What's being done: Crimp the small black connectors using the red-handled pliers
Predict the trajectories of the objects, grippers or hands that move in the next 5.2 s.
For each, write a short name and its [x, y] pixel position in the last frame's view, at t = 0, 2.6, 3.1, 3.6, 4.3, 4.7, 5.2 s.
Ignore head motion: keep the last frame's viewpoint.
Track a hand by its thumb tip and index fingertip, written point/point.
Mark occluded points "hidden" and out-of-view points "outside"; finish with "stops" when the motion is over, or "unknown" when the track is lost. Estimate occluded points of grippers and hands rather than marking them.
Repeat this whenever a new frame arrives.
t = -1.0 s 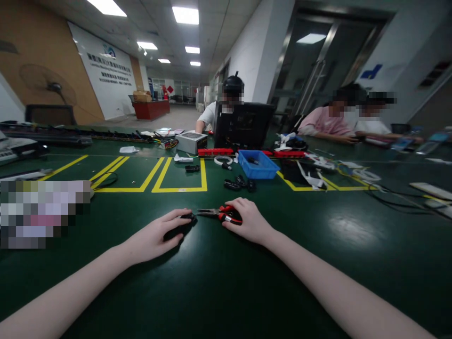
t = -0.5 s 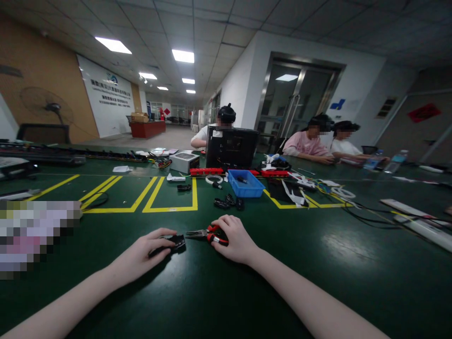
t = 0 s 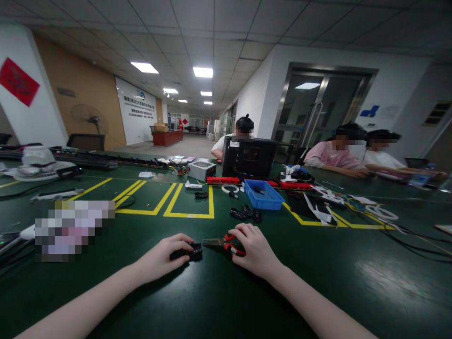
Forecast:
red-handled pliers: [226, 244] [221, 231] [221, 230] [223, 220] [221, 220] [214, 223] [212, 221]
small black connector: [192, 251] [191, 243] [192, 241] [204, 239] [201, 241] stops
right hand: [235, 251]/[229, 233] [220, 229]/[218, 223] [218, 234]/[215, 215] [218, 224]/[224, 217] [221, 221]/[221, 218] [213, 223]/[215, 219] [213, 218]/[213, 216]

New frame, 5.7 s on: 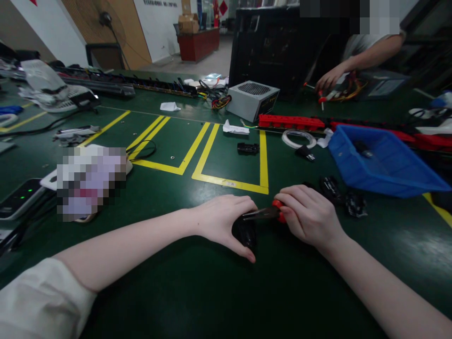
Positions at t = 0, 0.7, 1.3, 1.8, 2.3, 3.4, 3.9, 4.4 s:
small black connector: [246, 233] [247, 230] [246, 226] stops
right hand: [280, 204]/[275, 201] [280, 207]/[274, 205] [266, 218]/[273, 203] [268, 211]/[274, 205] [272, 210]/[277, 209] [274, 211]/[276, 211] [273, 208]/[275, 206] [274, 210]/[277, 210]

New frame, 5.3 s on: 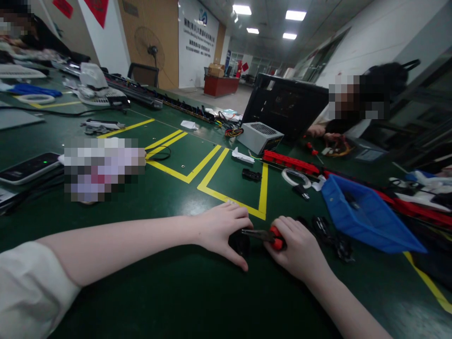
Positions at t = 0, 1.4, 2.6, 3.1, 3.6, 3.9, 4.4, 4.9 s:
red-handled pliers: [272, 236] [272, 239] [271, 240] [269, 240] [272, 229] [268, 230] [274, 225] [274, 225]
small black connector: [240, 243] [238, 237] [239, 238] [239, 236] [239, 233] [240, 234] [238, 233] [246, 235]
left hand: [247, 272]/[252, 230] [247, 241]/[252, 237] [241, 254]/[246, 234] [243, 258]/[250, 235] [244, 249]/[247, 230] [243, 249]/[250, 230] [245, 248]/[251, 238] [250, 231]/[246, 241]
right hand: [267, 235]/[272, 236] [267, 236]/[273, 235] [268, 237]/[271, 233] [268, 237]/[271, 231] [265, 231]/[274, 223] [266, 235]/[264, 219] [259, 249]/[244, 233] [253, 250]/[240, 232]

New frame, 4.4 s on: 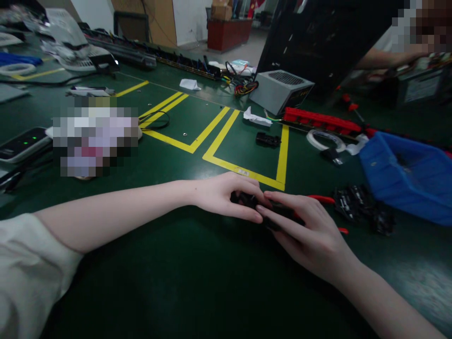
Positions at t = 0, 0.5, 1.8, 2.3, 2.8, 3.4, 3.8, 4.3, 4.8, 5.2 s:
red-handled pliers: [311, 203] [311, 203] [311, 203] [311, 203] [311, 203] [311, 203] [311, 203] [294, 199] [299, 199] [299, 202]
small black connector: [253, 206] [262, 209] [272, 222] [262, 214] [258, 216] [262, 215] [262, 209] [250, 194] stops
left hand: [261, 223]/[269, 211] [269, 205]/[263, 216] [287, 213]/[257, 226] [277, 241]/[276, 230] [271, 248]/[283, 224] [275, 241]/[284, 215] [273, 230]/[278, 206] [259, 204]/[263, 188] [260, 203]/[261, 190] [261, 204]/[268, 187]
right hand: [278, 223]/[260, 207] [271, 225]/[255, 206] [271, 221]/[261, 220] [280, 227]/[272, 220] unknown

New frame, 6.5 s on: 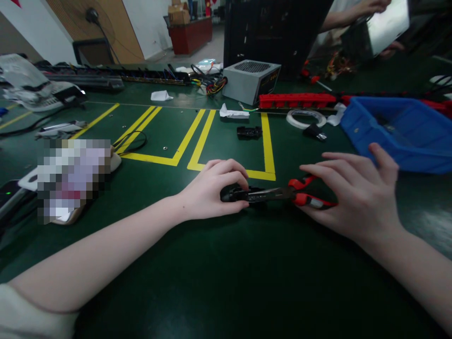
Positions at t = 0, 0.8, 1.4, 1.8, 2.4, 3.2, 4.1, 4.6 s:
left hand: [245, 203]/[245, 192] [246, 203]/[244, 198] [248, 198]/[246, 199] [249, 199]/[246, 198] [247, 203]/[247, 197] [252, 217]/[249, 197] [254, 220]/[260, 190] [253, 224]/[249, 198]
right hand: [296, 195]/[294, 166] [288, 202]/[297, 178] [300, 191]/[294, 186] [301, 188]/[296, 186] [303, 187]/[298, 185] [306, 186]/[302, 182] [310, 184]/[308, 178] [308, 186]/[303, 176]

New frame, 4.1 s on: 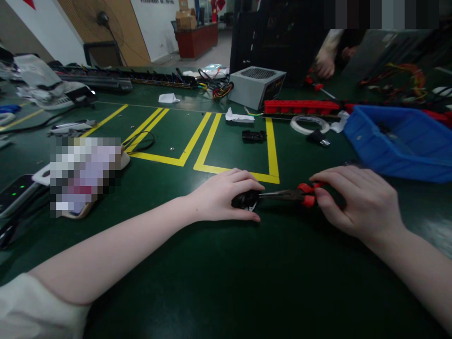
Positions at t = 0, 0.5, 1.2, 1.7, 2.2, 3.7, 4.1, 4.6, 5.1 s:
red-handled pliers: [302, 195] [299, 195] [293, 198] [290, 197] [289, 191] [289, 199] stops
left hand: [259, 221]/[266, 192] [258, 225]/[255, 200] [261, 221]/[264, 181] [262, 221]/[262, 186] [261, 213]/[264, 181] [267, 225]/[248, 202] [264, 230]/[249, 200] [262, 227]/[254, 199] [266, 228]/[254, 200]
right hand: [315, 188]/[312, 182] [312, 190]/[308, 180] [294, 206]/[296, 182] [292, 203]/[291, 184] [297, 196]/[291, 181] [294, 204]/[291, 191] [295, 204]/[292, 189] [294, 203]/[289, 187] [294, 201]/[290, 184]

